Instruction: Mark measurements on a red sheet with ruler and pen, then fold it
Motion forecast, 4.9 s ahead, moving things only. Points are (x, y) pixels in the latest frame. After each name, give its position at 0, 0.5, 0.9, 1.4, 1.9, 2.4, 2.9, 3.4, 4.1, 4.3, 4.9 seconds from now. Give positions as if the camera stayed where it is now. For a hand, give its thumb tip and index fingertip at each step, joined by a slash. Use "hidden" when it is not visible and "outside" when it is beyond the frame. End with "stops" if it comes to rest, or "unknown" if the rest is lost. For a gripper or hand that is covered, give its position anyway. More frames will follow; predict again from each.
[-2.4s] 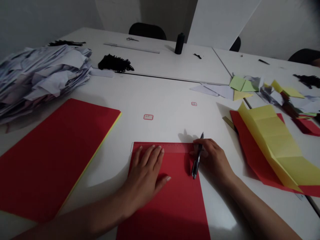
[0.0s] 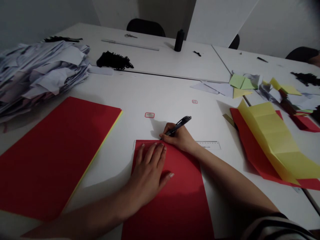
clear plastic ruler: (177, 146) (177, 146) (178, 145) (199, 144) (204, 143) (205, 142) (206, 142) (208, 142) (212, 142) (212, 142) (215, 143)
black pen: (177, 127) (204, 117) (192, 160) (217, 151) (222, 149) stops
left hand: (172, 171)/(168, 150) (170, 170)/(166, 150) (172, 170)/(167, 148) (171, 169)/(174, 152) (177, 167)/(179, 152) (186, 166)/(187, 145) (186, 168)/(186, 145) stops
right hand: (161, 137)/(166, 138) (180, 116)/(178, 116) (182, 153)/(174, 152) (208, 147)/(200, 144) (212, 145)/(205, 142) (214, 145)/(208, 140) (213, 144)/(207, 138) stops

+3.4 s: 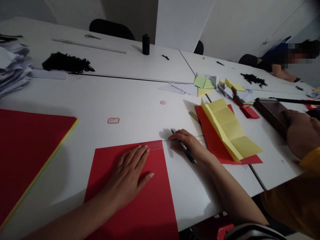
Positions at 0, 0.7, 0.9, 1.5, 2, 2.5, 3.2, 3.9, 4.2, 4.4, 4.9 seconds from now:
red paper sheet: (133, 200) (133, 200) (133, 200) (133, 200) (133, 200) (133, 200) (133, 200) (133, 200) (133, 200) (133, 200) (125, 205)
clear plastic ruler: (166, 145) (166, 145) (166, 145) (165, 146) (163, 149) (154, 151) (154, 151) (154, 151) (154, 151) (150, 157) (156, 160)
black pen: (184, 147) (185, 146) (184, 146) (182, 148) (177, 140) (143, 131) (143, 132) (168, 145) (179, 156) (180, 156) (181, 160)
left hand: (152, 173)/(151, 150) (151, 173)/(150, 150) (152, 173)/(151, 150) (151, 174)/(151, 150) (151, 174)/(150, 152) (153, 174)/(150, 153) (153, 174)/(150, 152) (149, 167)/(146, 147) (142, 156)/(139, 139) (143, 155)/(140, 141) (142, 168)/(138, 151)
right hand: (175, 145)/(169, 141) (175, 145)/(169, 140) (175, 144)/(169, 140) (175, 146)/(168, 141) (165, 138)/(162, 137) (139, 140)/(143, 140) (138, 141)/(144, 142) (158, 125)/(156, 124) (173, 140)/(169, 133) (177, 138)/(171, 132) (175, 142)/(171, 134)

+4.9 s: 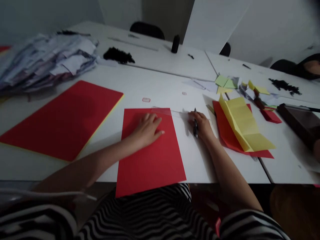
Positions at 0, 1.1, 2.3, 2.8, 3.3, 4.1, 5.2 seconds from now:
red paper sheet: (150, 148) (137, 144) (150, 132) stops
clear plastic ruler: (180, 114) (169, 139) (175, 127) stops
black pen: (195, 124) (172, 161) (193, 111) stops
left hand: (163, 131)/(161, 119) (157, 128)/(155, 115) (167, 127)/(165, 115) stops
right hand: (190, 120)/(187, 114) (167, 151)/(159, 148) (193, 117)/(187, 105) (186, 121)/(185, 111) stops

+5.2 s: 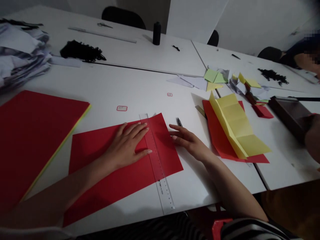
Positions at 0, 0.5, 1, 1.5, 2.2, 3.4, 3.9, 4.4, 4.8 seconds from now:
left hand: (150, 150)/(150, 129) (150, 150)/(149, 129) (150, 150)/(150, 130) (152, 149)/(151, 128) (152, 149)/(151, 128) (150, 150)/(149, 129) (150, 151)/(147, 131) (148, 150)/(146, 135) (148, 149)/(150, 132)
right hand: (174, 137)/(169, 126) (173, 137)/(168, 127) (173, 138)/(168, 127) (175, 137)/(169, 126) (172, 142)/(166, 130) (170, 143)/(160, 134) (163, 150)/(153, 136) (163, 148)/(151, 136) (164, 156)/(155, 144)

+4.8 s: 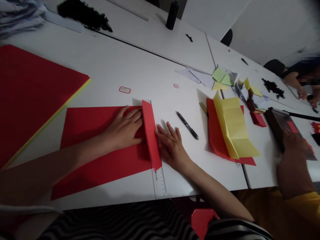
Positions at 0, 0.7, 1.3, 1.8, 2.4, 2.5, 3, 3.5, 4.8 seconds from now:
red paper sheet: (116, 145) (116, 145) (114, 146) (106, 147) (105, 147) (106, 147) (103, 150) stops
right hand: (163, 145)/(155, 132) (168, 155)/(157, 143) (180, 163)/(170, 155) (165, 142)/(155, 136) (156, 116)/(151, 119) (156, 112)/(150, 115) (157, 111)/(152, 105) (156, 119)/(149, 112) (169, 160)/(155, 150)

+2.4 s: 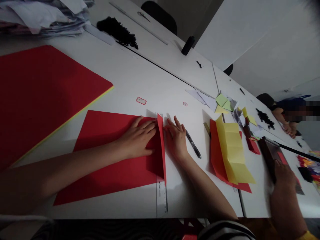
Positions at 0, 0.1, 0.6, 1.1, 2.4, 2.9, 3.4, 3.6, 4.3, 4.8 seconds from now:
red paper sheet: (124, 153) (125, 153) (122, 157) (122, 156) (125, 156) (125, 156) (122, 161) (123, 161) (145, 150) (145, 150)
clear plastic ruler: (160, 163) (160, 164) (160, 165) (158, 164) (161, 164) (161, 163) (158, 162) (157, 164) (137, 162) (140, 158)
left hand: (154, 149)/(158, 132) (153, 149)/(158, 132) (157, 150)/(158, 130) (153, 148)/(158, 131) (155, 147)/(160, 130) (155, 145)/(161, 129) (156, 149)/(162, 138) (156, 149)/(162, 133) (138, 147)/(145, 129) (141, 147)/(147, 130)
right hand: (168, 129)/(162, 131) (169, 125)/(162, 127) (169, 124)/(165, 117) (167, 132)/(161, 123) (176, 175)/(165, 162) (183, 192)/(173, 180) (169, 135)/(172, 122) (175, 135)/(174, 128) (181, 133)/(179, 132) (183, 134)/(180, 133)

